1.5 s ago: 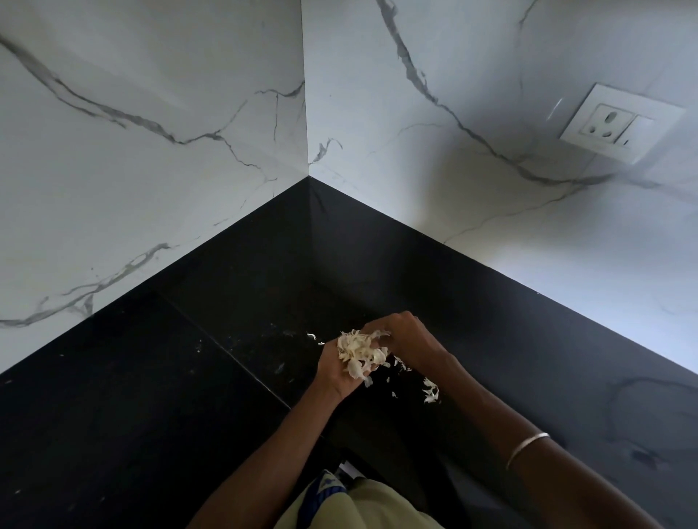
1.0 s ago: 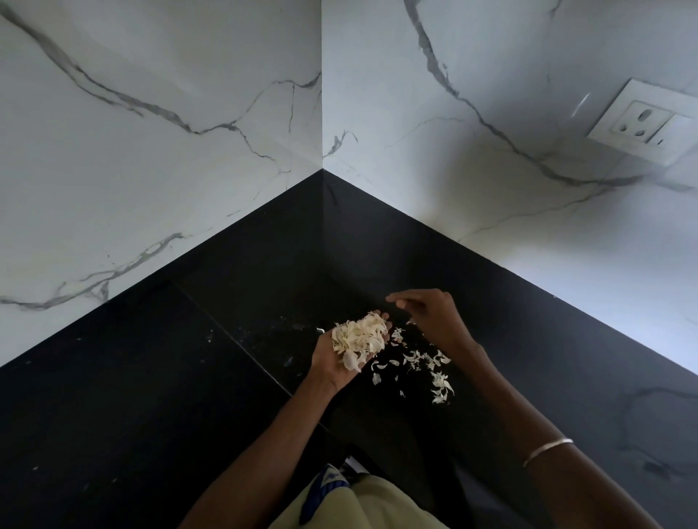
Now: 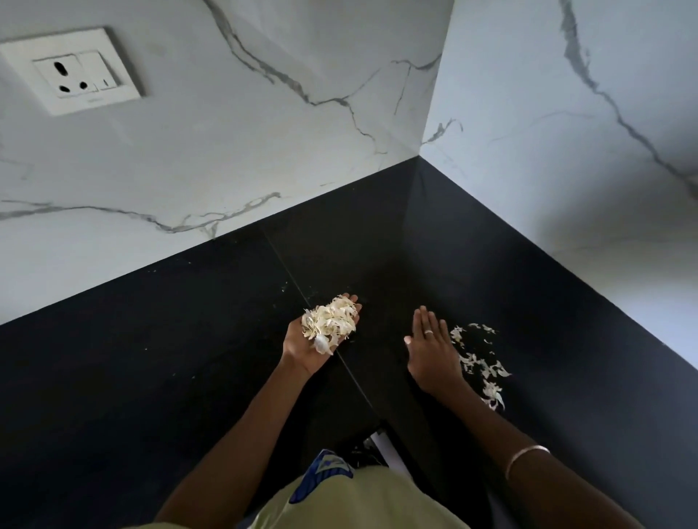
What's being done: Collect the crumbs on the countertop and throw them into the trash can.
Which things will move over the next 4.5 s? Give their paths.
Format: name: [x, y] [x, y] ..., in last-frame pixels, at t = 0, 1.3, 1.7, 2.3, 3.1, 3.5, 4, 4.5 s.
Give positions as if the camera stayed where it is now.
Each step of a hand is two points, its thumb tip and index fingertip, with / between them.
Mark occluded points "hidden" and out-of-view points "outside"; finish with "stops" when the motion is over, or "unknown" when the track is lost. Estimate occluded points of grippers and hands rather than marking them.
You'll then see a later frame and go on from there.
heap of garlic peels: [329, 322] [401, 330] [406, 328] [410, 321] [378, 306] [399, 311] [414, 320] [417, 320]
loose garlic peel crumbs: [481, 365] [492, 374] [495, 370] [486, 349] [490, 347] [477, 348] [478, 354] [482, 362]
left hand: [323, 314]/[347, 307] [395, 323]/[421, 324] [401, 318]/[427, 321] [404, 310]/[431, 314] [371, 297]/[396, 298] [396, 295]/[413, 302] [410, 309]/[436, 314] [414, 309]/[441, 314]
right hand: [410, 339]/[422, 310] [446, 401]/[461, 368] [450, 401]/[465, 369] [467, 355]/[519, 348] [431, 350]/[451, 327] [480, 323]/[491, 306] [471, 362]/[480, 340] [475, 374]/[474, 353]

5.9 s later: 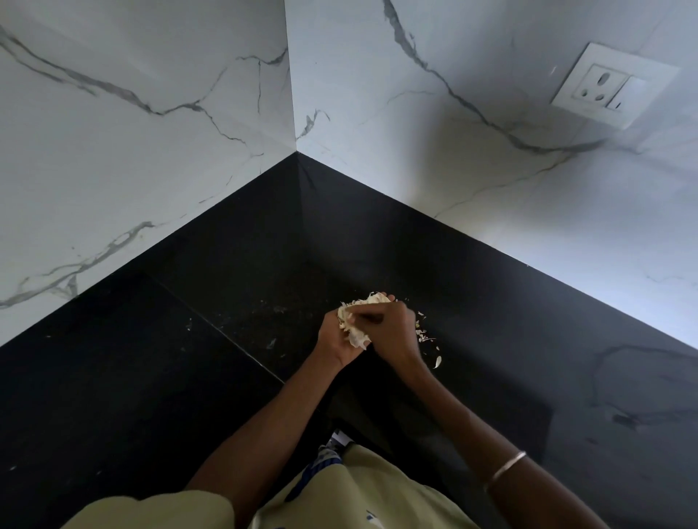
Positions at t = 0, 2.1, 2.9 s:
heap of garlic peels: [356, 320] [303, 309] [319, 310]
loose garlic peel crumbs: [422, 333] [401, 336] [397, 353]
left hand: [357, 309]/[382, 305] [285, 312]/[303, 311] [304, 307]/[318, 308]
right hand: [355, 319]/[350, 308] [330, 397]/[335, 354] [392, 307]/[398, 287]

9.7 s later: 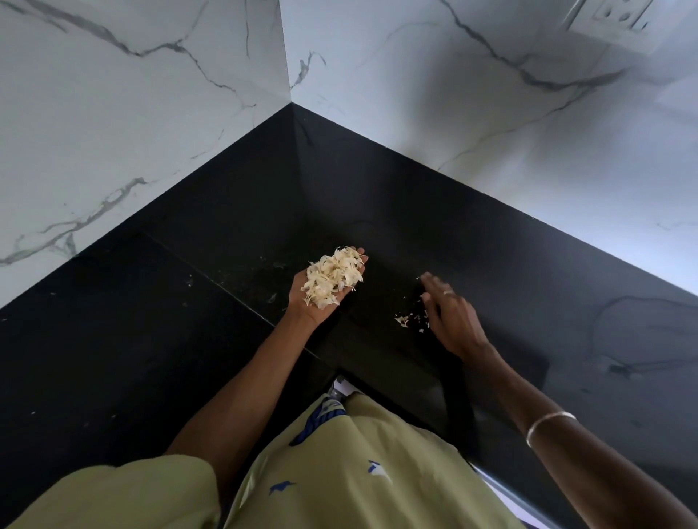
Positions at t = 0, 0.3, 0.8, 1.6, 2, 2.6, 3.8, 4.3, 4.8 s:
heap of garlic peels: [333, 275] [336, 274] [341, 278] [345, 284] [338, 283] [330, 275] [348, 284] [351, 285] [355, 287]
loose garlic peel crumbs: [412, 319] hidden hidden hidden [399, 321] hidden [400, 325] [405, 334] [404, 338]
left hand: [325, 267]/[349, 264] [327, 268]/[351, 264] [332, 270]/[354, 266] [334, 273]/[345, 275] [328, 275]/[345, 273] [317, 272]/[340, 269] [329, 277]/[342, 279] unknown
right hand: [427, 297]/[426, 277] [399, 312]/[404, 283] [387, 302]/[394, 277] [387, 317]/[409, 298] [392, 326]/[420, 307] [395, 320]/[397, 295] [407, 329]/[399, 319] [414, 339]/[403, 327] [408, 346]/[401, 340]

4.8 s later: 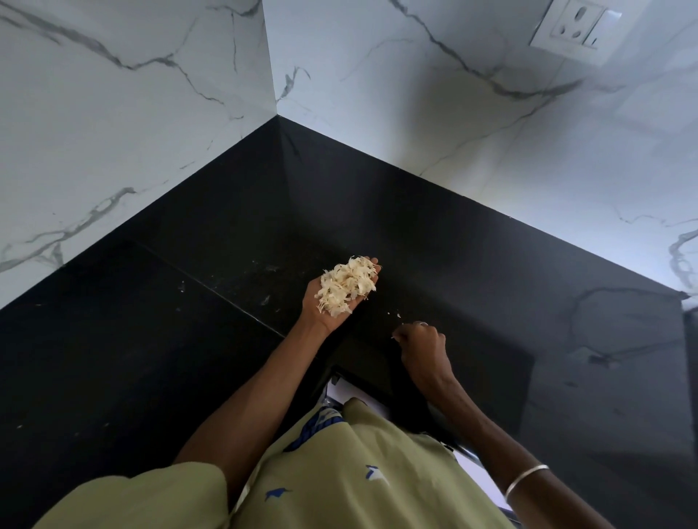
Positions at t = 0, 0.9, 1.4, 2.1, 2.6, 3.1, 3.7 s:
heap of garlic peels: [347, 285] [349, 295] [347, 287] [322, 288] [319, 301] [317, 304] [320, 308]
left hand: [334, 281]/[359, 279] [345, 281]/[357, 278] [336, 278]/[350, 279] [310, 283]/[336, 278] [306, 294]/[331, 290] [306, 295]/[333, 290] [307, 300]/[332, 297]
right hand: [400, 340]/[393, 335] [366, 272]/[356, 268] [412, 279]/[404, 268] [383, 351]/[378, 322] [390, 363]/[412, 338] [421, 346]/[415, 316] [403, 335]/[391, 314]

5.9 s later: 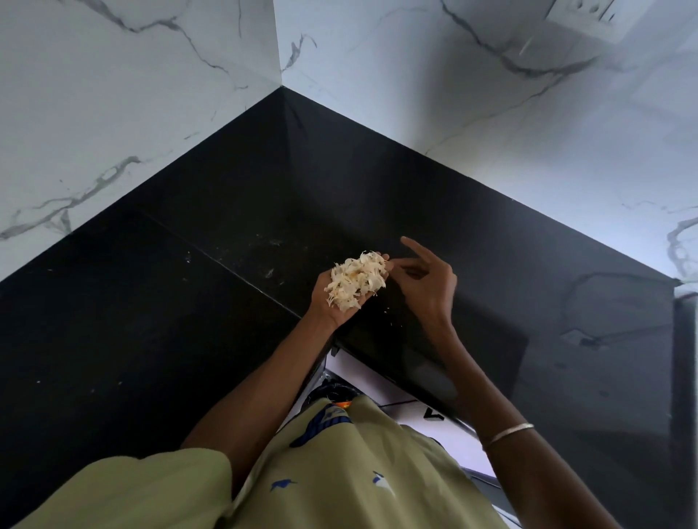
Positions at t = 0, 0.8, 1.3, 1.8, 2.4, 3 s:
heap of garlic peels: [357, 279] [331, 275] [332, 284] [329, 290] [331, 299] [339, 321]
left hand: [338, 277]/[361, 275] [324, 265]/[348, 261] [325, 273]/[340, 272] [320, 282]/[347, 278] [325, 290]/[350, 286] [329, 312]/[355, 308]
right hand: [390, 265]/[404, 240] [397, 310]/[402, 287] [387, 347]/[387, 320] [392, 344]/[397, 320] [384, 382]/[393, 355] [392, 355]/[384, 351]

